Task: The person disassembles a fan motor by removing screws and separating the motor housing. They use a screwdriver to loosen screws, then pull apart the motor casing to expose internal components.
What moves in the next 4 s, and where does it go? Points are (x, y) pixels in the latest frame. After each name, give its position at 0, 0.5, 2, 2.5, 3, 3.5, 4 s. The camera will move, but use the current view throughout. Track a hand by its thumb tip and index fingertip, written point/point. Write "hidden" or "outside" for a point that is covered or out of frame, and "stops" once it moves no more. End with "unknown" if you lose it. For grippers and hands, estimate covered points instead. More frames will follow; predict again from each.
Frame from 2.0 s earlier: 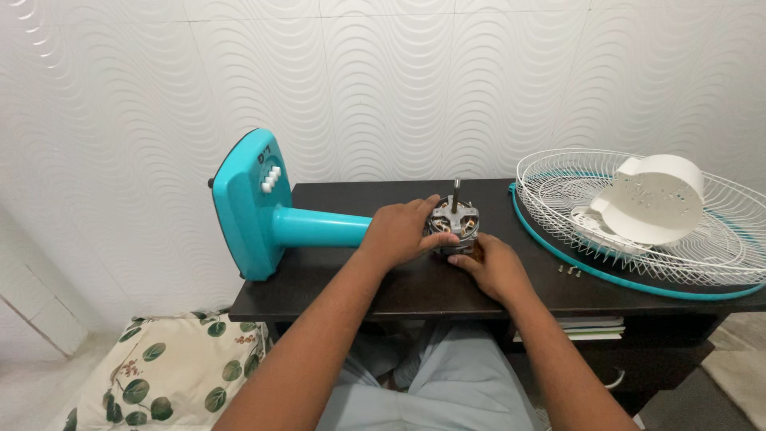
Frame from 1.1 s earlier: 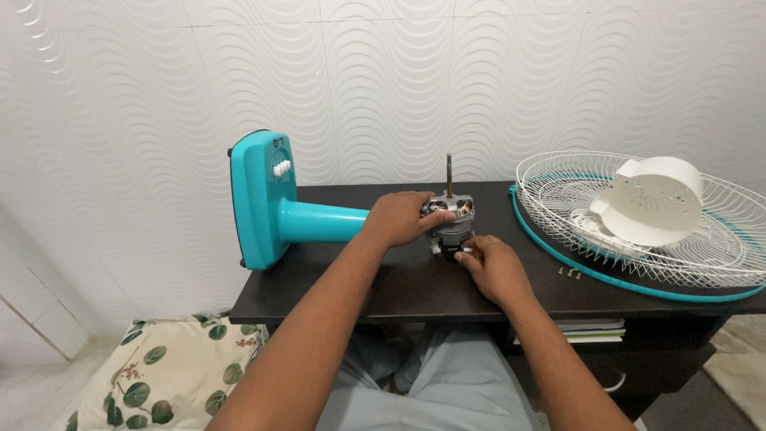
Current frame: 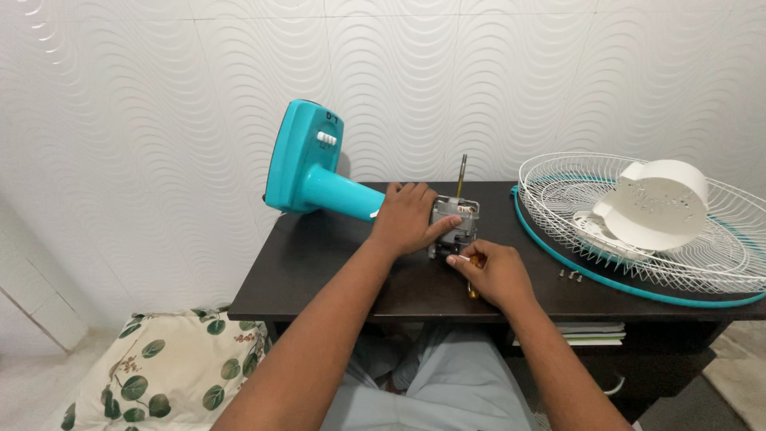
teal fan stand with exposed motor: (349, 198) (346, 202) (369, 191) (391, 182) stops
yellow-handled screwdriver: (472, 283) (464, 288) (484, 278) (456, 257) (453, 260) stops
left hand: (457, 219)/(431, 203) (437, 210)/(426, 210) (445, 259)/(426, 216) (418, 265)/(420, 215) (422, 264)/(423, 218) (424, 263)/(423, 219) (422, 263)/(425, 224)
right hand: (451, 260)/(466, 261) (443, 268)/(456, 266) (478, 254)/(482, 240) (460, 262)/(441, 240) (450, 262)/(456, 250) (451, 260)/(455, 252) (451, 260)/(448, 265)

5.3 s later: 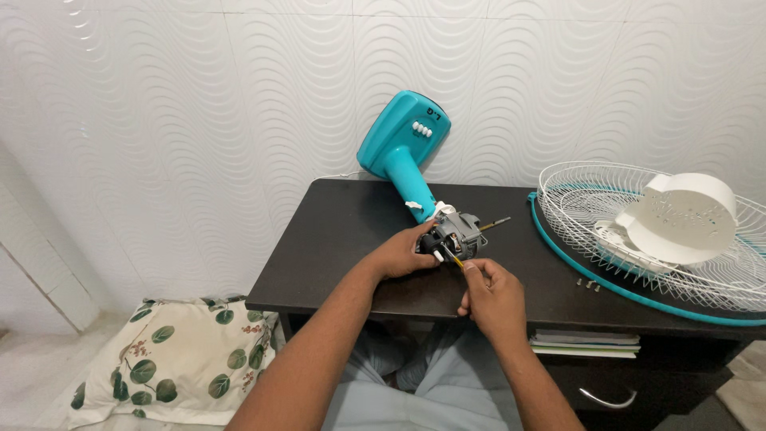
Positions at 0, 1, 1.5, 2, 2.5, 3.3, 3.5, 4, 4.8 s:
left hand: (436, 265)/(440, 224) (437, 263)/(434, 209) (438, 265)/(448, 207) (436, 266)/(448, 211) (437, 266)/(450, 211) (434, 252)/(451, 226) (434, 252)/(450, 228) (432, 251)/(445, 238) (432, 251)/(445, 238)
right hand: (468, 264)/(460, 270) (467, 264)/(458, 268) (468, 261)/(459, 269) (463, 260)/(457, 268) (457, 263)/(467, 260) (465, 256)/(473, 267) (452, 274)/(453, 266) (471, 264)/(468, 258) (473, 263)/(471, 258)

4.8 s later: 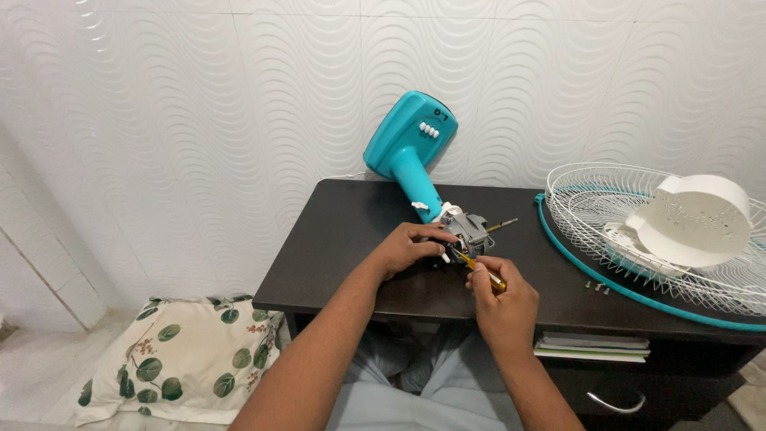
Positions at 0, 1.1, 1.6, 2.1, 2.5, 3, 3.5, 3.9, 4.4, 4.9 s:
left hand: (438, 253)/(451, 240) (439, 254)/(453, 240) (438, 255)/(451, 240) (439, 254)/(452, 238) (442, 253)/(443, 217) stops
right hand: (479, 265)/(477, 261) (472, 264)/(473, 260) (465, 270)/(466, 260) (462, 269)/(470, 268) (474, 265)/(479, 263) (479, 265)/(482, 265) (479, 264)/(479, 266) (479, 261)/(477, 268) (478, 261)/(478, 267) (470, 265)/(478, 259)

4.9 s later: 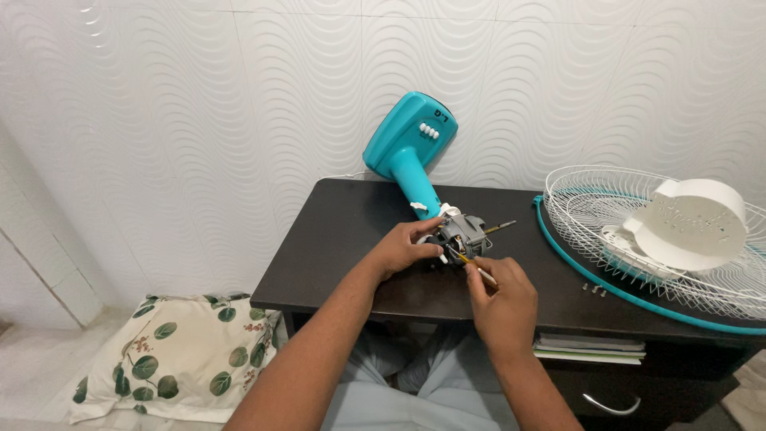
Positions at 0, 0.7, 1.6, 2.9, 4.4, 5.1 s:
yellow-handled screwdriver: (475, 267) (470, 266) (474, 270) (459, 246) (534, 260) (617, 295)
left hand: (440, 253)/(442, 218) (441, 252)/(443, 219) (444, 251)/(443, 223) (435, 238)/(444, 220) stops
right hand: (470, 266)/(477, 260) (462, 266)/(470, 260) (469, 271)/(474, 261) (446, 243)/(458, 243) (528, 259)/(535, 253) (606, 295)/(612, 293)

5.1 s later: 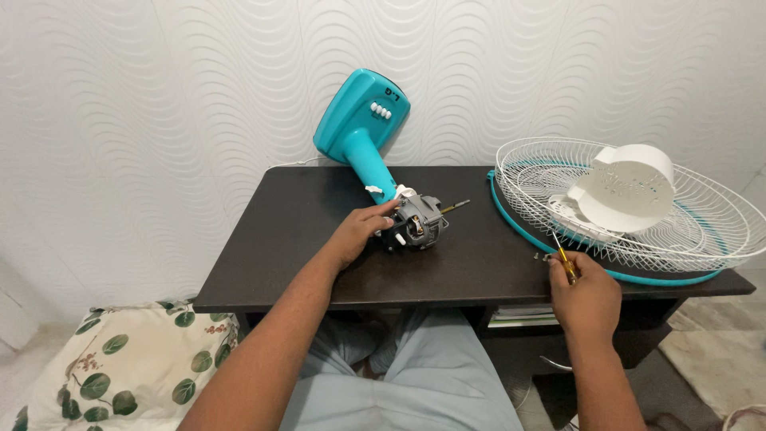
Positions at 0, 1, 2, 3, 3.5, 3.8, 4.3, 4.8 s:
teal fan stand with exposed motor: (370, 165) (370, 167) (328, 186) (371, 167) stops
yellow-handled screwdriver: (564, 260) (523, 253) (415, 258) stops
left hand: (387, 222)/(399, 203) (390, 225)/(400, 204) (371, 224)/(371, 225) (385, 235)/(385, 218) (390, 232)/(391, 218) stops
right hand: (553, 260)/(560, 258) (514, 256)/(524, 250) (406, 263)/(404, 251) (410, 261)/(413, 252) stops

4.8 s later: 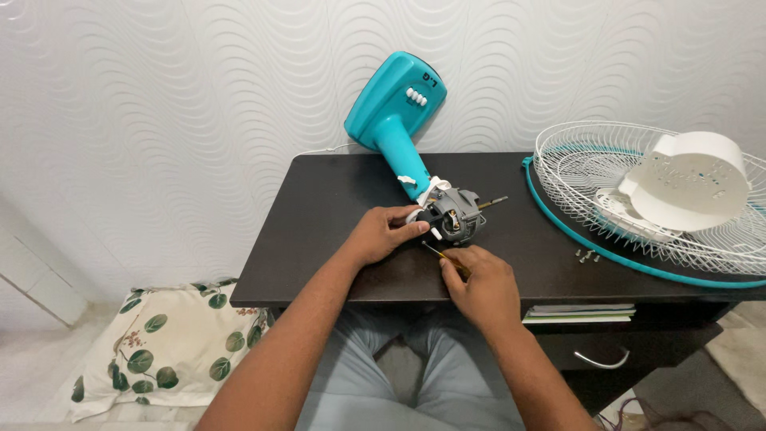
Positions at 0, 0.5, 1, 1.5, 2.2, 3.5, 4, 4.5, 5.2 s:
left hand: (426, 227)/(423, 210) (427, 228)/(424, 211) (428, 227)/(426, 210) (427, 228)/(424, 210) (428, 229)/(425, 213) (428, 229)/(427, 213) (429, 229)/(426, 213) (428, 230)/(425, 214) (422, 248)/(427, 210)
right hand: (444, 261)/(448, 253) (447, 265)/(447, 250) (447, 262)/(447, 251) (445, 259)/(446, 251) (437, 264)/(437, 261) (439, 259)/(456, 265) (459, 255)/(456, 263) (450, 257)/(455, 256) (452, 256)/(455, 256)

